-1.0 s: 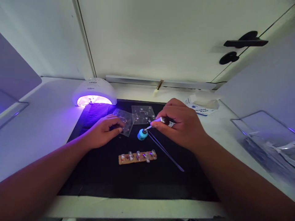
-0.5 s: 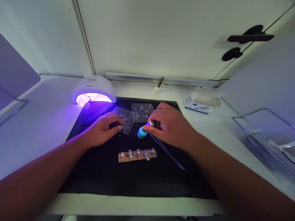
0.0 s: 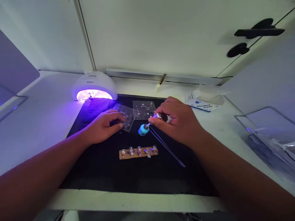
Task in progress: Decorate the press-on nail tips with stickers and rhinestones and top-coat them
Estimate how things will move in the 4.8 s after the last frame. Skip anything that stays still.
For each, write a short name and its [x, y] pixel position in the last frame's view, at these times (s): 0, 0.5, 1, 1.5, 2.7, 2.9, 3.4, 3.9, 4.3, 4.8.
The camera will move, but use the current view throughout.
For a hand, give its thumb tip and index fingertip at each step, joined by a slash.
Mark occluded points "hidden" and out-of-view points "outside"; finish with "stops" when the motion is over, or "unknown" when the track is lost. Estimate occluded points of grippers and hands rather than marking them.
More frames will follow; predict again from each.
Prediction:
silver top-coat brush cap: [158, 117] [159, 116] [158, 116] [159, 115] [149, 139] [149, 139] [146, 140] stops
right hand: [174, 118]/[183, 122] [179, 115]/[187, 121] [177, 115]/[187, 120] [179, 114]/[187, 119] [163, 140]/[172, 142] [164, 141]/[172, 142] [160, 141]/[169, 143] [159, 141]/[169, 143] [159, 140]/[169, 142] [158, 142]/[168, 143]

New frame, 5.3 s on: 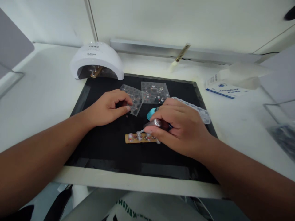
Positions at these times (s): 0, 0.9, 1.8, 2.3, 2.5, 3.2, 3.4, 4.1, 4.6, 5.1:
silver top-coat brush cap: [153, 124] [156, 127] [153, 123] [154, 125] [154, 129] [155, 132] [157, 137] [158, 139] stops
right hand: [169, 127]/[180, 128] [171, 132]/[182, 132] [172, 127]/[179, 124] [172, 130]/[180, 127] [171, 136]/[179, 129] [173, 140]/[180, 131] [176, 146]/[180, 135] [179, 149]/[179, 137] [182, 148]/[180, 137] [183, 150]/[181, 139]

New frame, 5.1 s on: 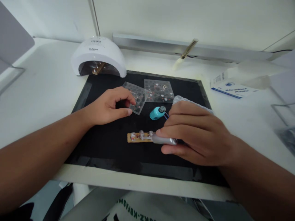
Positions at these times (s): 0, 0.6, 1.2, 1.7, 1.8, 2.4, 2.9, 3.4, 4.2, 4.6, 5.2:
silver top-coat brush cap: [163, 140] [161, 139] [172, 137] [171, 135] [170, 133] [168, 133] [170, 130] [168, 127] [175, 136] [175, 127] [176, 128]
right hand: [189, 151]/[185, 139] [187, 149]/[183, 139] [199, 143]/[194, 137] [195, 142]/[190, 137] [195, 140]/[191, 135] [195, 141]/[191, 134] [196, 137]/[192, 130] [194, 133]/[191, 127] [201, 145]/[197, 137] [200, 135]/[198, 129] [200, 135]/[198, 130]

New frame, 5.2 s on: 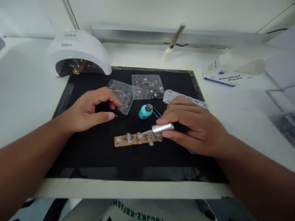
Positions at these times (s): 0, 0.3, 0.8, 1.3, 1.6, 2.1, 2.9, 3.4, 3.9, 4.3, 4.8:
silver top-coat brush cap: [161, 128] [164, 135] [166, 130] [164, 124] [160, 126] [161, 127] [167, 129] [127, 152] [127, 150] [133, 154] [132, 153]
left hand: [141, 115]/[146, 109] [141, 115]/[146, 109] [140, 115]/[146, 109] [142, 115]/[147, 109] [141, 115]/[146, 109] [141, 115]/[146, 109] [142, 115]/[146, 110] [141, 106]/[144, 104] [143, 110]/[147, 106] stops
right hand: [187, 134]/[185, 128] [192, 142]/[186, 133] [192, 135]/[187, 129] [189, 130]/[187, 124] [187, 132]/[184, 126] [188, 134]/[185, 128] [196, 136]/[192, 128] [163, 154]/[157, 154] [162, 150]/[158, 155] [166, 156]/[162, 160] [166, 154]/[160, 158]

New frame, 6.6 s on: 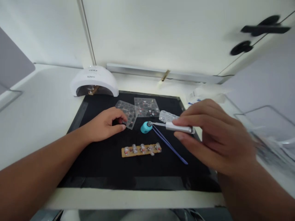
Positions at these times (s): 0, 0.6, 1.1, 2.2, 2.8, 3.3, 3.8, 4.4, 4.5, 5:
silver top-coat brush cap: [177, 127] [162, 117] [156, 118] [165, 115] stops
right hand: [200, 130]/[197, 129] [189, 119]/[187, 120] [175, 123]/[177, 123] [185, 114]/[189, 116] [186, 114]/[189, 116] [188, 111]/[191, 116] [188, 109]/[193, 115] [187, 110]/[191, 116] [187, 111]/[191, 116] [189, 107]/[193, 116]

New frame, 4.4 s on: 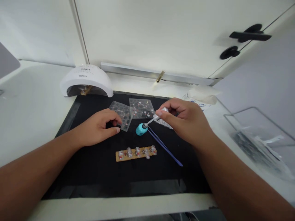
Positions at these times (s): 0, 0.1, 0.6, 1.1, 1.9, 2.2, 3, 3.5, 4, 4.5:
silver top-coat brush cap: [159, 114] [160, 114] [161, 114] [144, 145] [136, 149] [137, 148] [135, 150] [139, 154] [139, 149] [139, 149]
right hand: [182, 112]/[186, 117] [182, 112]/[186, 118] [184, 108]/[188, 117] [161, 140]/[165, 141] [151, 146]/[155, 146] [152, 145]/[157, 145] [149, 149]/[154, 146] [151, 154]/[155, 148] [154, 148]/[158, 145] [154, 148]/[160, 144]

